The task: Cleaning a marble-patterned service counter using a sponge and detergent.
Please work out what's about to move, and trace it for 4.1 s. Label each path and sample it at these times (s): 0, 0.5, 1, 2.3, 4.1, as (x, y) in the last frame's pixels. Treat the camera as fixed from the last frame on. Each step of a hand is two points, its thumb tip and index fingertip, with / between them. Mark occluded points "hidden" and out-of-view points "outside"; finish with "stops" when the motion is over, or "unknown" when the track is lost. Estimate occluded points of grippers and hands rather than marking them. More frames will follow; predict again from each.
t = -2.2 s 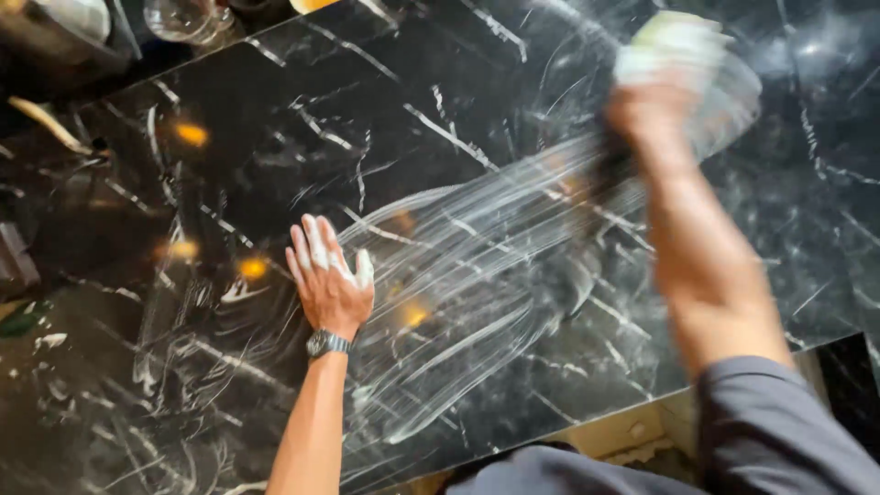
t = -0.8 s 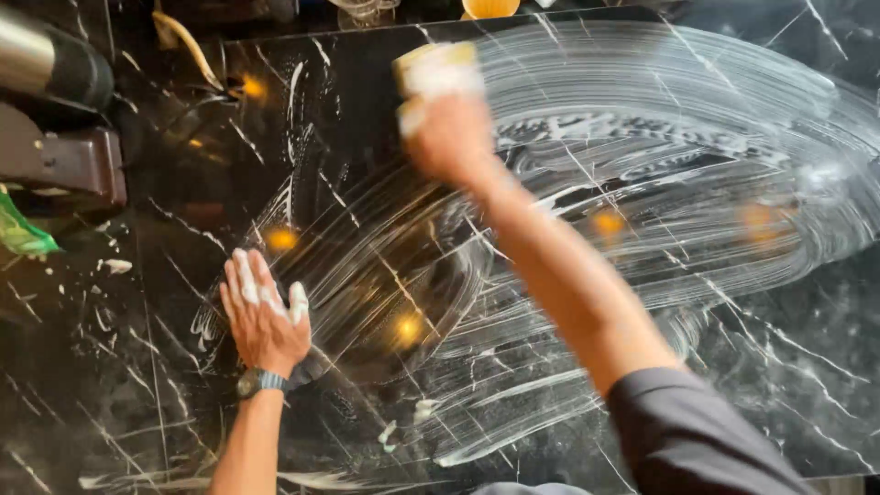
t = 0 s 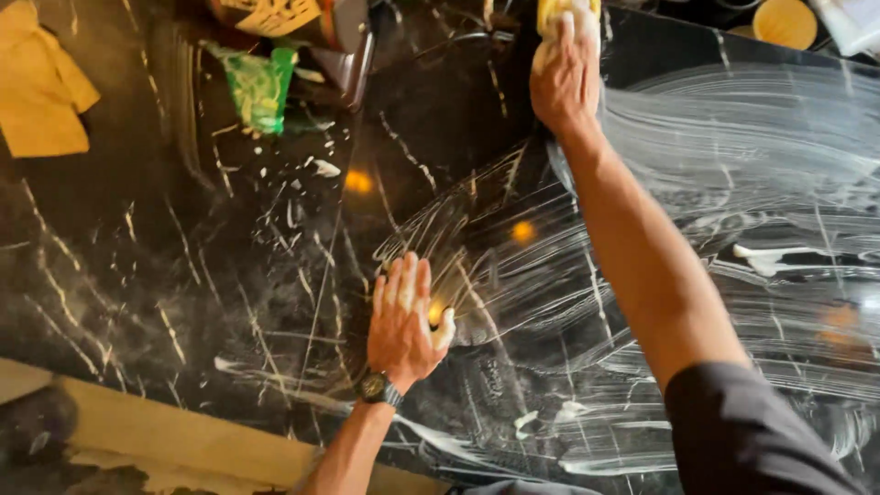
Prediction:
yellow sponge: (567, 16) (388, 115) (397, 229) (669, 104) (780, 301)
left hand: (449, 312)/(425, 260) (447, 312)/(421, 261) (373, 354)/(338, 318) (685, 305)/(670, 259) (603, 396)/(580, 351)
right hand: (548, 62)/(549, 53) (401, 136)/(391, 113) (391, 247)/(385, 235) (641, 142)/(631, 97) (741, 323)/(727, 315)

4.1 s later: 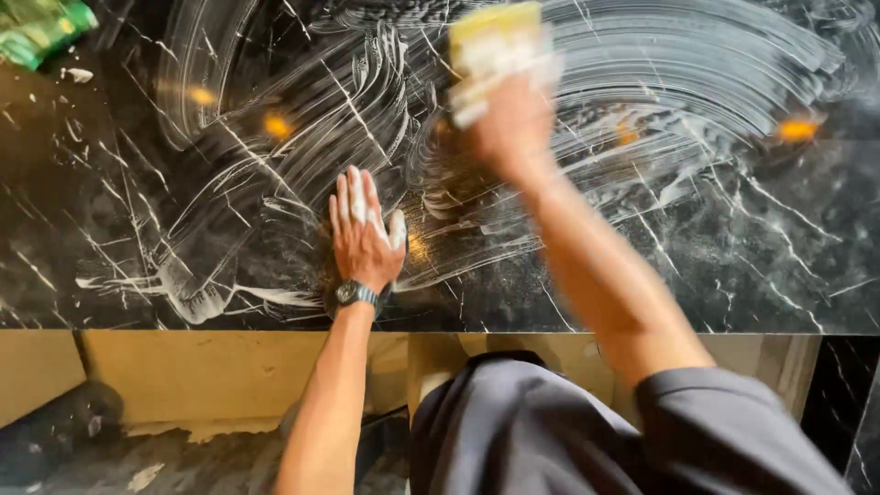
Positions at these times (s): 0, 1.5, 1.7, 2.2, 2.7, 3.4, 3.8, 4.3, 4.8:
yellow sponge: (498, 47) (355, 75) (127, 120) (93, 143) (93, 143) (93, 143) (93, 143) (128, 100) (119, 65)
green detergent pouch: (41, 30) (41, 30) (41, 30) (25, 32) outside outside outside (59, 2) (87, 2)
left hand: (393, 209)/(358, 172) (108, 179)/(85, 145) (103, 177)/(78, 143) (110, 174)/(84, 140) (116, 176)/(93, 142) (18, 68)/outside (20, 39)/(4, 27) (52, 37)/(18, 25) (110, 35)/(76, 19)
right hand: (496, 92)/(490, 91) (371, 107)/(373, 99) (136, 148)/(170, 134) (80, 28)/(76, 36) outside outside (28, 62)/(27, 28) (173, 143)/(164, 94) (162, 107)/(158, 57)

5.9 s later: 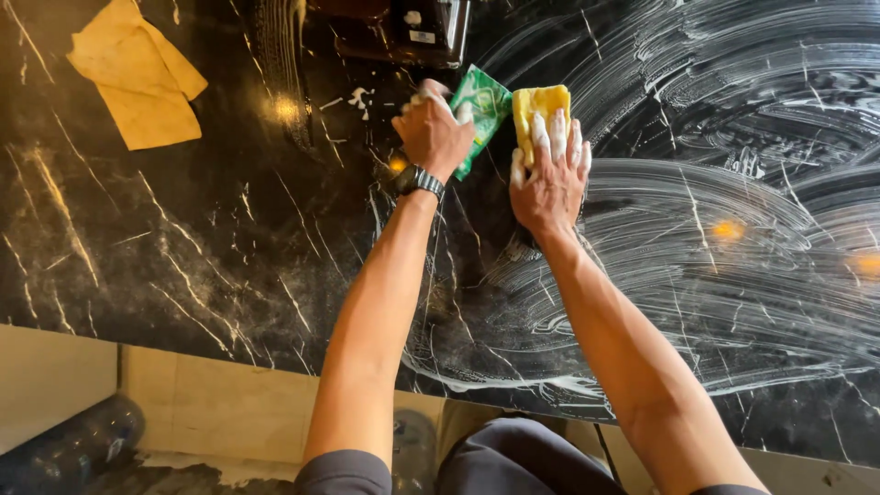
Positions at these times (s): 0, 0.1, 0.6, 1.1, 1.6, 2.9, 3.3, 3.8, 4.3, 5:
yellow sponge: (542, 121) (542, 119) (539, 113) (537, 110) (538, 108) (537, 105) (537, 106) (376, 194) (579, 178) (298, 186)
green detergent pouch: (478, 113) (477, 117) (367, 39) (384, 43) (379, 50) (382, 59) (372, 65) (307, 245) (167, 472) outside
left hand: (465, 103)/(444, 99) (461, 109)/(453, 110) (356, 51)/(355, 48) (379, 63)/(376, 59) (385, 65)/(387, 72) (389, 107)/(378, 83) (373, 102)/(360, 89) (326, 262)/(316, 257) (217, 457)/(209, 454) outside
right hand: (518, 154)/(536, 114) (517, 153)/(535, 112) (519, 144)/(537, 105) (519, 141)/(537, 102) (520, 139)/(539, 100) (519, 138)/(538, 98) (519, 136)/(538, 98) (399, 240)/(397, 219) (544, 169)/(569, 164) (313, 189)/(317, 170)

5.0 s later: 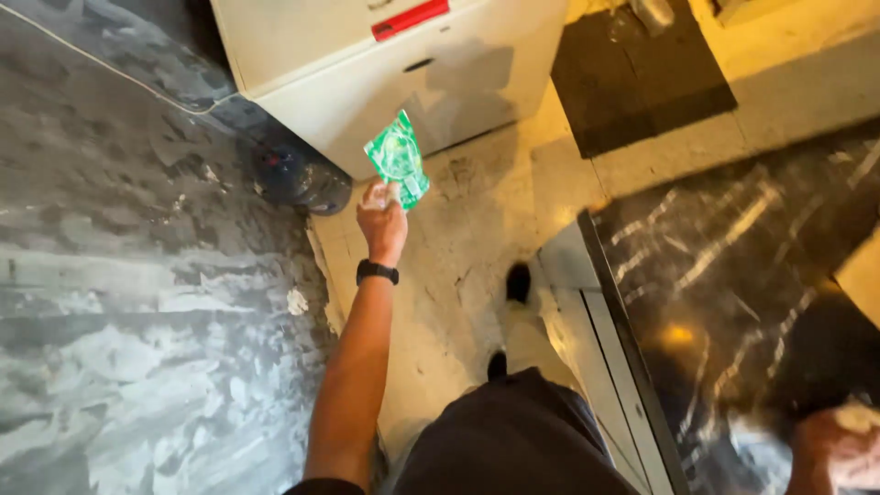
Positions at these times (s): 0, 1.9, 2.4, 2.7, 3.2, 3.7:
yellow sponge: (855, 424) hidden hidden (705, 350) (711, 324) (771, 404)
green detergent pouch: (397, 159) outside outside outside hidden hidden
left hand: (393, 186)/(395, 187) (306, 16)/(293, 10) (312, 29)/(300, 23) (429, 84)/(431, 76) (656, 269)/(689, 246) (787, 241)/(823, 224)

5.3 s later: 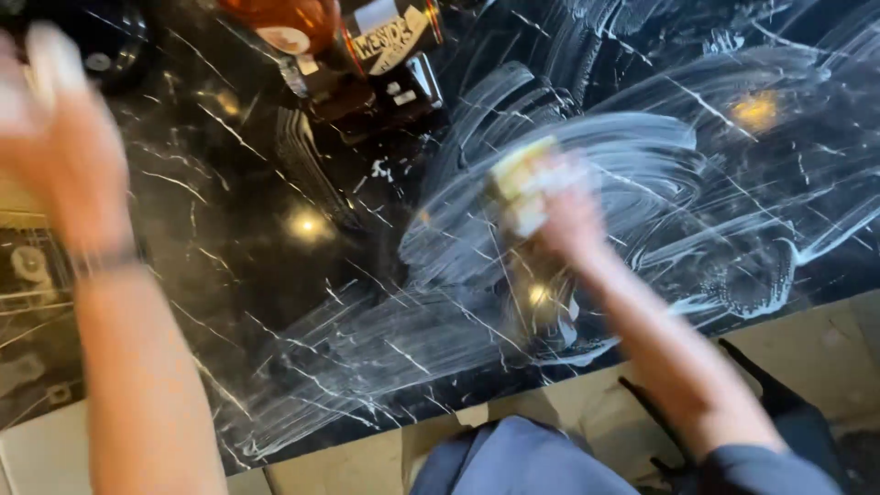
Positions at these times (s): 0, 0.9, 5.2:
yellow sponge: (529, 179) (688, 179) outside
left hand: (40, 40)/(13, 35) (340, 377)/(302, 359) (526, 254)/(488, 233)
right hand: (537, 199)/(530, 181) (645, 192)/(690, 174) outside

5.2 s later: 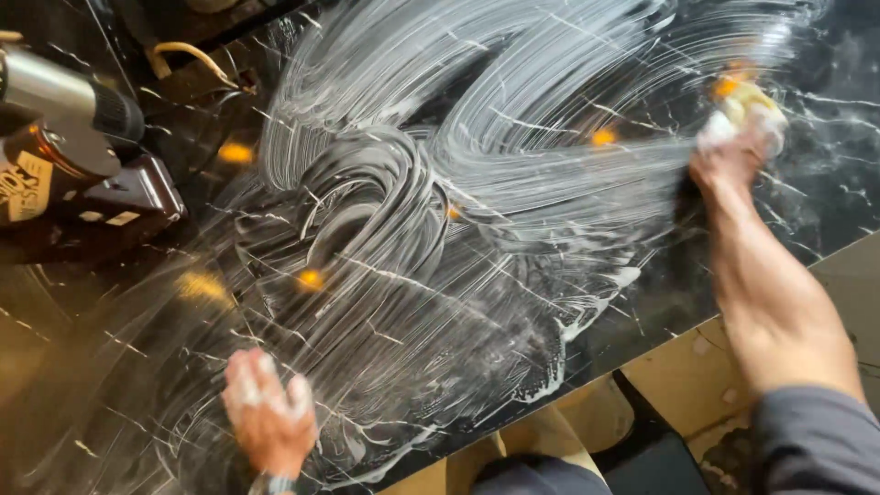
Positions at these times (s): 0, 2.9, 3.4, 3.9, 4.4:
yellow sponge: (747, 113) (836, 144) (774, 184) (679, 236) (646, 194)
left hand: (296, 366)/(258, 345) (553, 273)/(522, 241) (546, 189)/(510, 155) (610, 234)/(597, 190) (584, 298)/(563, 253)
right hand: (723, 121)/(738, 121) (827, 152)/(856, 141) (788, 180)/(766, 194) (684, 256)/(671, 225) (665, 214)/(647, 204)

